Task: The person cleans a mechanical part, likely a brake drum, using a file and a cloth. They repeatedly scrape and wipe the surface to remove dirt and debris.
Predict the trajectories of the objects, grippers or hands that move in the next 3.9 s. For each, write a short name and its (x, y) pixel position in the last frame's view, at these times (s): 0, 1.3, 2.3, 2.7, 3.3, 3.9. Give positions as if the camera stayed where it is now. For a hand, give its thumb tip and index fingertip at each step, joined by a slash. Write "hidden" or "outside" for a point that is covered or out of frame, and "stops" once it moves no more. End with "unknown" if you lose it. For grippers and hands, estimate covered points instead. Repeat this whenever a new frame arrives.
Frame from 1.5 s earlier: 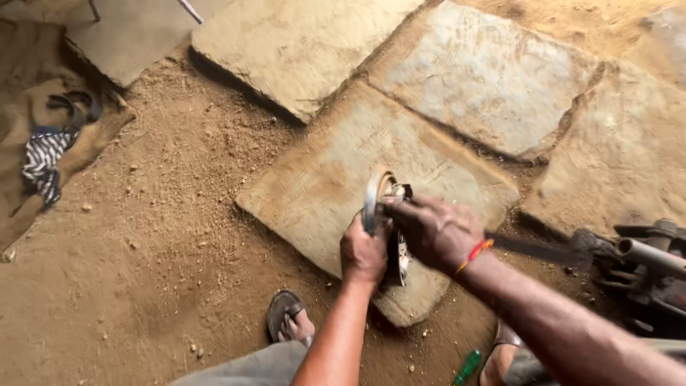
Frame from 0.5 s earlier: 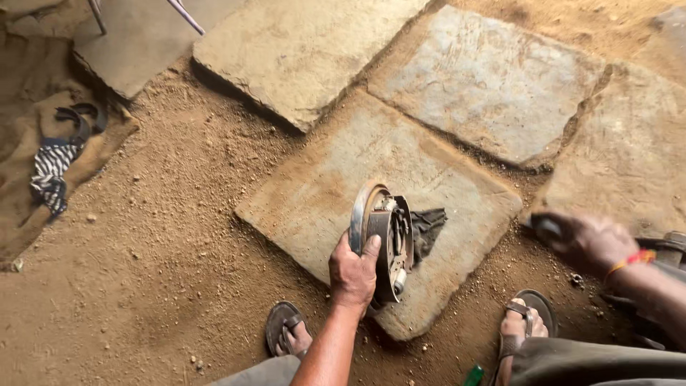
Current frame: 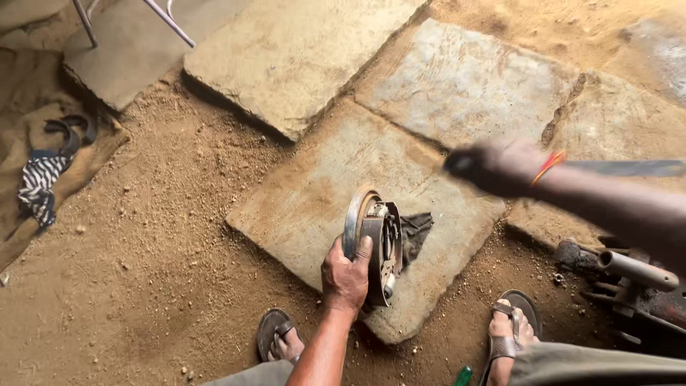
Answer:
round metal drum brake assembly: (375, 246) (393, 245) (398, 237) (400, 242) (394, 244) (378, 239)
long flat steel saw blade: (584, 168) (501, 249) (511, 211) (504, 241) (496, 238) (479, 276)
left hand: (366, 235)/(362, 237) (375, 221)/(379, 219) (385, 223)/(389, 223) (385, 225)/(388, 222) (373, 221)/(381, 225) (357, 215)/(370, 225)
right hand: (452, 170)/(446, 165) (398, 195)/(404, 195) (407, 186)/(412, 187) (411, 198)/(411, 200) (396, 194)/(402, 196) (372, 231)/(386, 237)

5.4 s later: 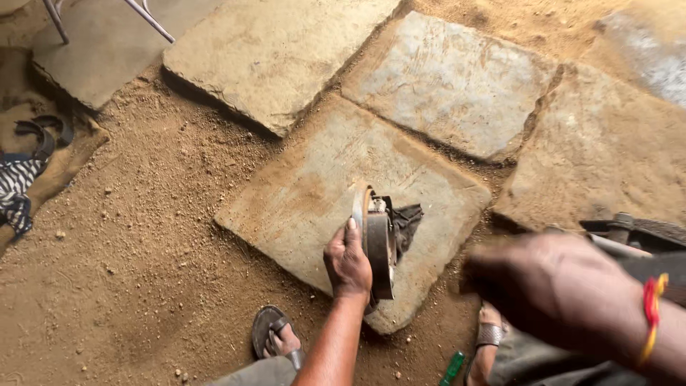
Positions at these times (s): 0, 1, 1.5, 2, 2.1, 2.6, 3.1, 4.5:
round metal drum brake assembly: (376, 244) (384, 248) (397, 256) (402, 253) (403, 254) (393, 255) (390, 257) (396, 253)
long flat steel saw blade: (611, 247) (590, 313) (594, 297) (592, 287) (591, 289) (584, 272) (573, 257) (505, 231)
left hand: (349, 220)/(365, 224) (350, 230)/(361, 243) (370, 233)/(377, 246) (382, 232)/(383, 248) (385, 231)/(384, 248) (359, 225)/(365, 225) (359, 229)/(372, 227) (367, 223)/(377, 224)
right hand: (471, 291)/(462, 282) (479, 370)/(458, 350) (473, 374)/(460, 347) (456, 368)/(462, 352) (456, 371)/(464, 354) (474, 362)/(455, 342) (451, 284)/(422, 262) (395, 208)/(392, 204)

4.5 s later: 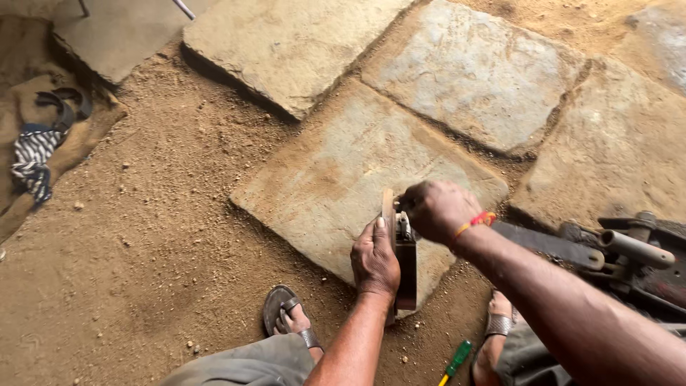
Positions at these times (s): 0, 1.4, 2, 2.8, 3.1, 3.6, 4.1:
round metal drum brake assembly: (402, 252) (387, 258) (385, 245) (396, 251) (393, 258) (399, 257) (400, 256)
long flat steel saw blade: (517, 236) (505, 258) (514, 312) (521, 298) (509, 263) (507, 252) (499, 230)
left hand: (375, 220)/(383, 221) (357, 214)/(375, 215) (356, 211)/(374, 208) (367, 217)/(381, 215) (366, 219)/(383, 214) (365, 214)/(376, 207) (372, 214)/(389, 208)
right hand: (404, 206)/(400, 201) (386, 238)/(390, 232) (393, 265)/(395, 257) (396, 251)/(380, 236) (397, 236)/(398, 236) (391, 221)/(397, 220) (394, 214)/(402, 211)

